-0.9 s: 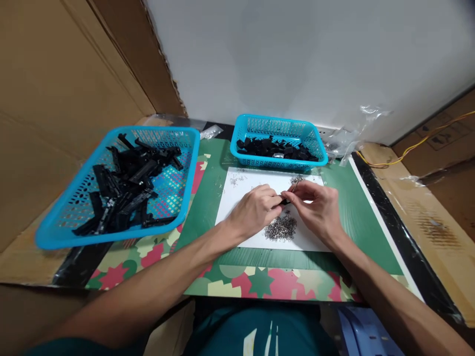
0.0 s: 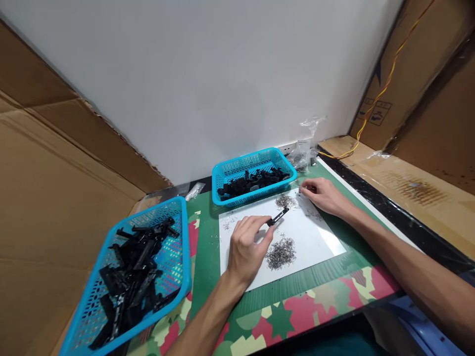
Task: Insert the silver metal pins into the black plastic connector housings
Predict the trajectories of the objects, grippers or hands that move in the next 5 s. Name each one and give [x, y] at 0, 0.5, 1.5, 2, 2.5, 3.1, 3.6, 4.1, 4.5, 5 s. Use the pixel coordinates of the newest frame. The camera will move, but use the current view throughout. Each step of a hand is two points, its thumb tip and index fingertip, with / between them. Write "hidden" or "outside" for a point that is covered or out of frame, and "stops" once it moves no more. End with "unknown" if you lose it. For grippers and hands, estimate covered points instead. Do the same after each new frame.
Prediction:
black plastic connector housing: [278, 217] [250, 172] hidden hidden hidden hidden hidden hidden hidden hidden
black plastic connector housing: hidden hidden hidden hidden hidden hidden [132, 282] [173, 240] [271, 216] [269, 218]
left hand: [273, 226]/[273, 219] [255, 172]/[253, 169] [231, 171]/[233, 179] [145, 228]/[149, 237] [158, 264]/[155, 273] [155, 283]/[146, 284] [142, 285]/[146, 276] [165, 240]/[170, 231] [275, 223]/[268, 221] [276, 224]/[276, 226]
right hand: [301, 188]/[300, 194] [298, 201]/[299, 202] [299, 203]/[300, 204] [301, 205]/[300, 207] [302, 204]/[303, 206] [304, 205]/[308, 206] [304, 204]/[307, 202] [294, 206]/[293, 208] [291, 207]/[291, 203] [278, 224]/[280, 224]

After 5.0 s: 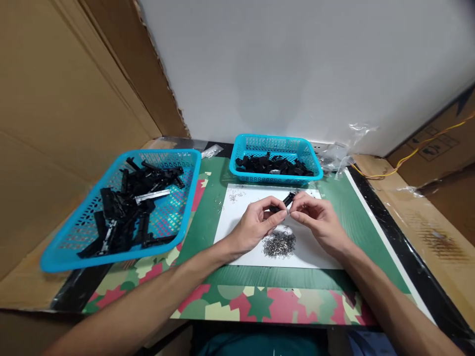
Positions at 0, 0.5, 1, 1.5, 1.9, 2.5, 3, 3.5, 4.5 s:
black plastic connector housing: [283, 204] [274, 196] [279, 197] [281, 201] [283, 214] [285, 217] [285, 217] [288, 217] [289, 218]
left hand: [290, 212]/[285, 214] [290, 211]/[287, 212] [289, 212]/[285, 217] [284, 213]/[286, 220] [289, 220]/[290, 217] [290, 221]/[293, 216] [290, 219]/[292, 217] [289, 218]/[292, 218] [291, 229]/[295, 222]
right hand: [290, 213]/[291, 215] [286, 210]/[289, 214] [287, 215]/[288, 212] [296, 217]/[294, 220] [302, 212]/[299, 216] [297, 216]/[296, 220] [297, 217]/[297, 220] [299, 218]/[294, 221] [296, 201]/[301, 207]

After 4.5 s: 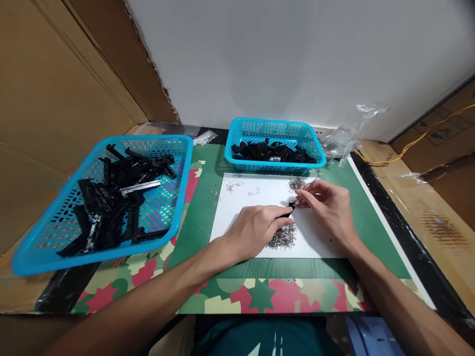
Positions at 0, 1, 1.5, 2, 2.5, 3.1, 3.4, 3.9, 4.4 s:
black plastic connector housing: [289, 209] [268, 186] [271, 187] [281, 191] [281, 191] [285, 192] [288, 192] [291, 196] [283, 206]
left hand: [291, 220]/[295, 212] [274, 188]/[273, 192] [277, 194]/[278, 201] [285, 207]/[286, 207] [285, 206]/[284, 209] [283, 207]/[282, 179] [283, 208]/[286, 184] [285, 207]/[290, 185] [293, 216]/[288, 206]
right hand: [297, 191]/[302, 197] [295, 198]/[292, 202] [284, 210]/[284, 211] [287, 202]/[290, 205] [287, 204]/[287, 208] [295, 207]/[287, 211] [294, 209]/[286, 213] [290, 210]/[285, 212] [296, 206]/[290, 211]

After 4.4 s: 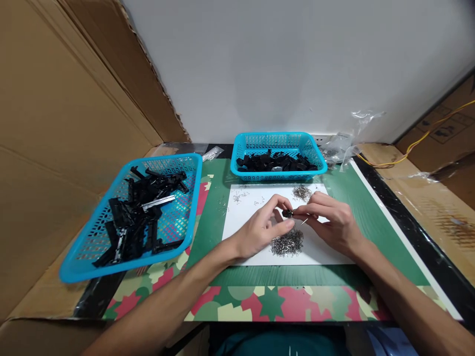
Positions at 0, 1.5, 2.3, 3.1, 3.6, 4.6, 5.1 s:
black plastic connector housing: [287, 213] [289, 219] [278, 193] [280, 197] [286, 206] [278, 205] [284, 206]
left hand: [297, 221]/[293, 213] [288, 225]/[287, 224] [277, 202]/[272, 198] [280, 208]/[277, 202] [289, 215]/[292, 209] [283, 204]/[280, 209] [286, 207]/[284, 212]
right hand: [300, 212]/[295, 217] [294, 207]/[296, 216] [303, 202]/[301, 209] [298, 216]/[301, 222] [299, 212]/[297, 214] [287, 212]/[283, 210] [290, 209]/[289, 211]

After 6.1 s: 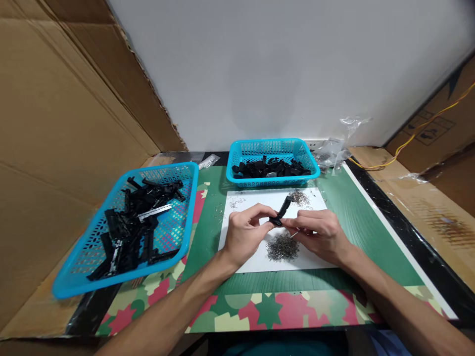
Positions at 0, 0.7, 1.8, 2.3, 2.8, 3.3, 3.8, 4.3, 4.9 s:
black plastic connector housing: [282, 211] [290, 220] [289, 212] [288, 211] [289, 216] stops
thin metal rod tool: [295, 234] hidden hidden [300, 240] [309, 246] [310, 243] [305, 243] [307, 245] [308, 246]
left hand: [273, 221]/[276, 217] [292, 237]/[287, 212] [283, 228]/[281, 225] [280, 227]/[280, 224] [285, 232]/[281, 228] [291, 236]/[280, 231] [281, 232]/[283, 230] stops
right hand: [290, 224]/[282, 230] [289, 234]/[289, 238] [295, 229]/[286, 230] [293, 231]/[291, 234] [294, 236]/[296, 241] [293, 237]/[300, 247] [296, 236]/[291, 235] [296, 235]/[292, 234] [296, 237]/[300, 245]

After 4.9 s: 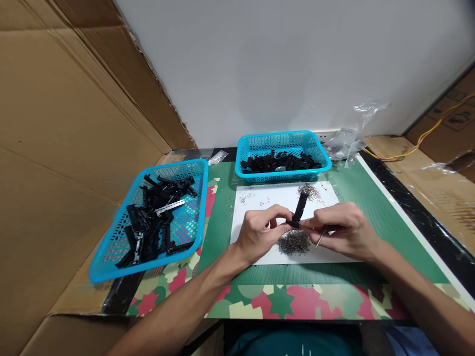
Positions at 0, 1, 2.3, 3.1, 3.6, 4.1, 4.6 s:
black plastic connector housing: [298, 210] [301, 211] [297, 211] [297, 213] [296, 209] [286, 140] [298, 151]
thin metal rod tool: [319, 239] [322, 228] hidden hidden hidden hidden hidden
left hand: [291, 224]/[291, 221] [305, 225]/[289, 216] [293, 214]/[293, 213] [295, 218]/[292, 221] [291, 215]/[293, 209] [297, 143]/[290, 140] [306, 149]/[300, 153]
right hand: [306, 230]/[310, 238] [308, 219]/[304, 224] [294, 196]/[301, 197] [292, 203]/[300, 205] [308, 194]/[310, 194] [325, 181]/[320, 183] [321, 180]/[317, 184]

